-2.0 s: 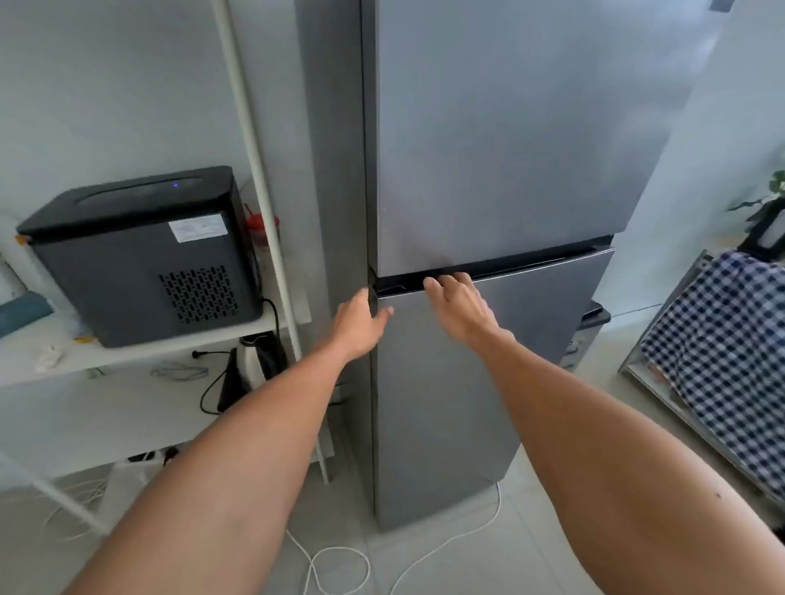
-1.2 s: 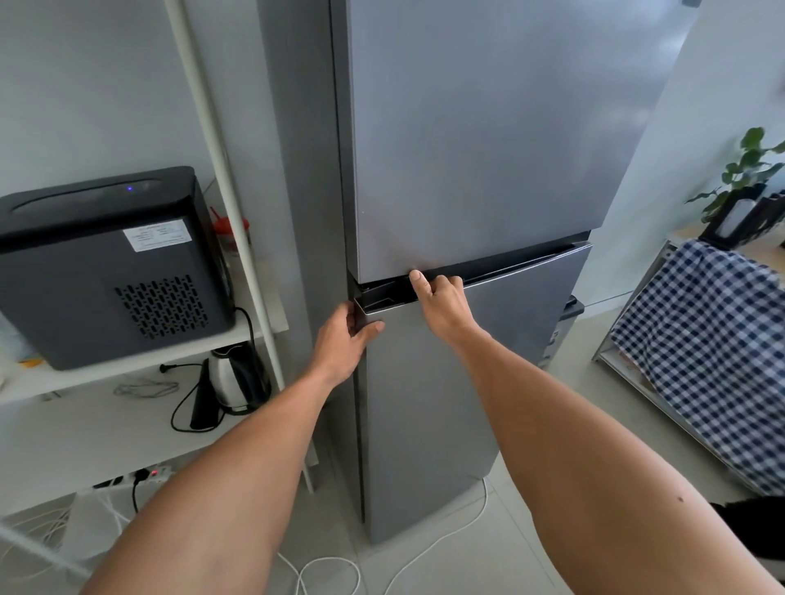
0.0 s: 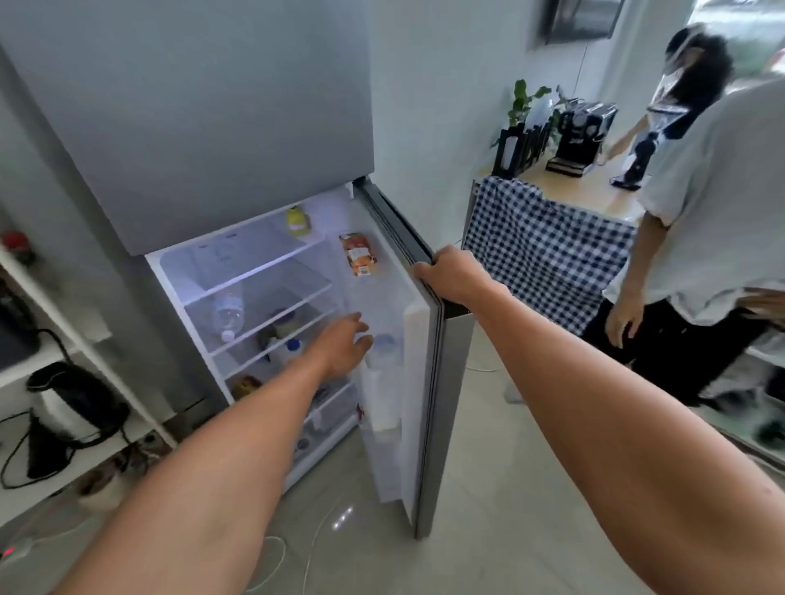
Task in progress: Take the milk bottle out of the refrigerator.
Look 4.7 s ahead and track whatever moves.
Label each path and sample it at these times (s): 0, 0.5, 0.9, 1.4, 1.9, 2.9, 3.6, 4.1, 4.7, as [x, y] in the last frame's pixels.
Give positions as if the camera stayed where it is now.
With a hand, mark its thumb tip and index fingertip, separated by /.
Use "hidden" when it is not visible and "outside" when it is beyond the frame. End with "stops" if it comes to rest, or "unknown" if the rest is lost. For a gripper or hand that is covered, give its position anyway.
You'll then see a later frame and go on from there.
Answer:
lower refrigerator door: [405, 356] [419, 316] [418, 300] [416, 293] [428, 325] [215, 391] [238, 330] [239, 317] [239, 317]
plastic milk bottle: [384, 380] [384, 380] [442, 363] [426, 367] [385, 374] [144, 352] [104, 312] [122, 306] [170, 294]
blue bottle cap: [384, 342] [384, 342] [444, 326] [402, 346] [368, 315] [117, 267] [61, 233] [75, 226] [126, 209]
left hand: [370, 337]/[364, 327] [433, 329]/[436, 314] [430, 350]/[433, 369] [398, 355]/[411, 359] [355, 331]/[368, 350] [84, 285]/[108, 320] [36, 256]/[39, 287] [52, 250]/[56, 281] [100, 232]/[106, 266]
right hand: [421, 266]/[435, 280] [506, 250]/[508, 257] [499, 244]/[510, 258] [500, 244]/[510, 257] [495, 250]/[498, 262] [266, 277]/[275, 291] [221, 290]/[201, 251] [209, 291]/[208, 283] [223, 307]/[202, 330]

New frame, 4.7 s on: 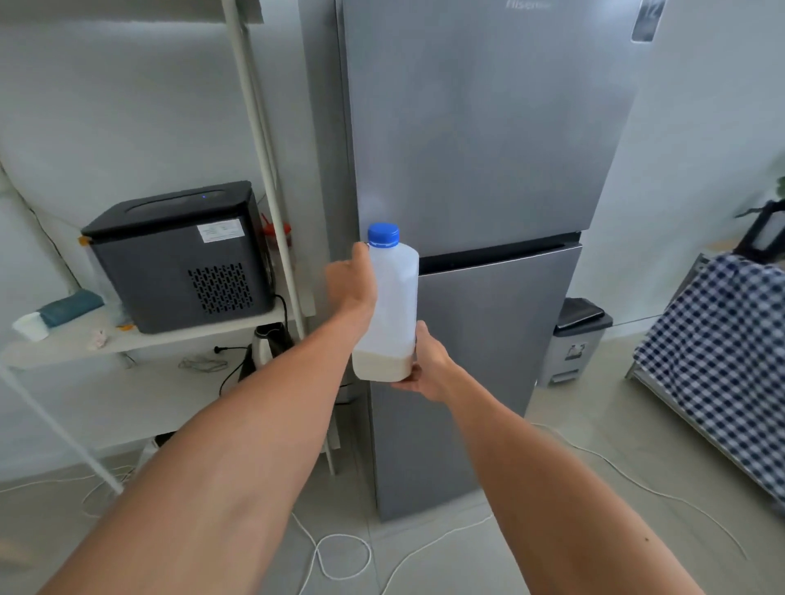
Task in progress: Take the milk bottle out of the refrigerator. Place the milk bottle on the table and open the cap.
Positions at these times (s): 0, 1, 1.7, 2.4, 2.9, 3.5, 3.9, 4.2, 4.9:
plastic milk bottle: [388, 307] [780, 588] hidden hidden hidden hidden hidden hidden hidden
blue bottle cap: [384, 233] outside hidden hidden hidden hidden hidden hidden hidden
left hand: [364, 248]/[359, 274] outside unknown
right hand: [418, 329]/[395, 343] outside unknown

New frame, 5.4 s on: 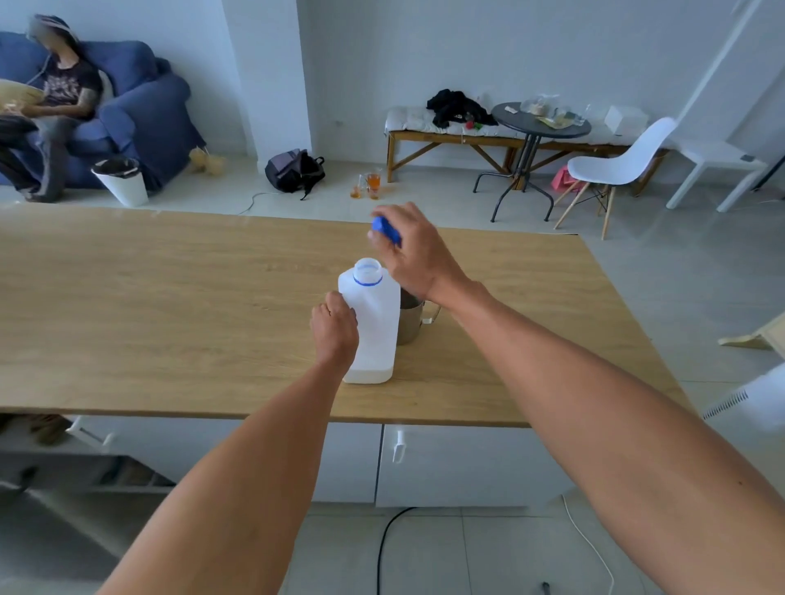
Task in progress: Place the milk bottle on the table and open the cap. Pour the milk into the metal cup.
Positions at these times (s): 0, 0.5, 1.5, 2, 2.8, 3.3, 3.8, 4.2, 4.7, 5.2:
plastic milk bottle: [370, 325] [372, 322] [372, 320] [360, 320] [350, 343] [351, 339] stops
blue bottle cap: [385, 228] [417, 355] [412, 371] stops
left hand: [338, 302]/[349, 312] [336, 303]/[344, 317] [336, 301]/[342, 314] [333, 277]/[336, 300] [364, 284]/[359, 306] [369, 290]/[365, 304] [371, 288]/[367, 300] [372, 287]/[368, 300] stops
right hand: [372, 234]/[376, 220] [411, 363]/[420, 367] [434, 311]/[425, 319] [423, 335]/[414, 336] stops

